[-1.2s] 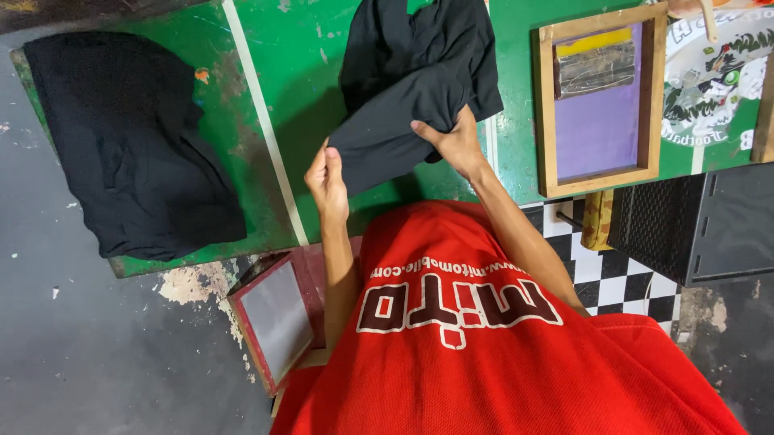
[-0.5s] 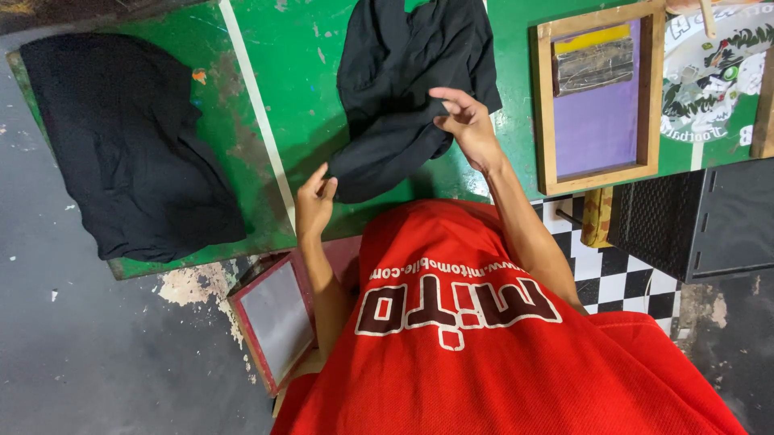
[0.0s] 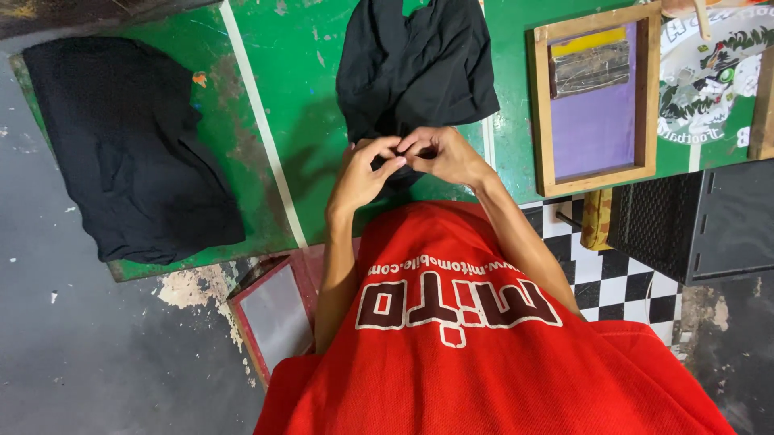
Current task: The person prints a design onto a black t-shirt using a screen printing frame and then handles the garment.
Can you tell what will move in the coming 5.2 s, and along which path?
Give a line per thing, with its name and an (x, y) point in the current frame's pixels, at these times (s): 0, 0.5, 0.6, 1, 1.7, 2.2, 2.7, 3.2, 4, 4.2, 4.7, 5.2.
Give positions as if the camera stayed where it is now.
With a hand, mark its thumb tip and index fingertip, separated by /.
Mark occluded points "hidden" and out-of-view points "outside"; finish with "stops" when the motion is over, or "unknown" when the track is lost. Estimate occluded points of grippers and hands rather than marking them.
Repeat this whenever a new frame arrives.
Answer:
black t-shirt: (414, 85) (415, 86) (414, 88) (412, 84) (411, 89) (415, 78) (412, 79) (414, 84) (424, 73) (411, 75) (413, 93) (414, 105)
left hand: (402, 161)/(399, 138) (388, 164)/(383, 162) (392, 161)/(386, 160) (395, 154)/(385, 158) (377, 152)/(373, 153) (389, 141)/(388, 121) (406, 170)/(398, 125) (384, 164)/(382, 110) (393, 139)/(382, 128) (408, 150)/(405, 136) (379, 158)/(388, 125) (410, 147)/(419, 112)
right hand: (411, 161)/(401, 151) (403, 165)/(404, 159) (402, 166)/(404, 163) (401, 164)/(400, 150) (450, 95)/(452, 92) (444, 105)/(459, 86) (427, 112)/(434, 85) (498, 69)/(496, 58) (502, 68)/(536, 31) (433, 156)/(442, 78) (433, 182)/(424, 165) (422, 153)/(415, 125)

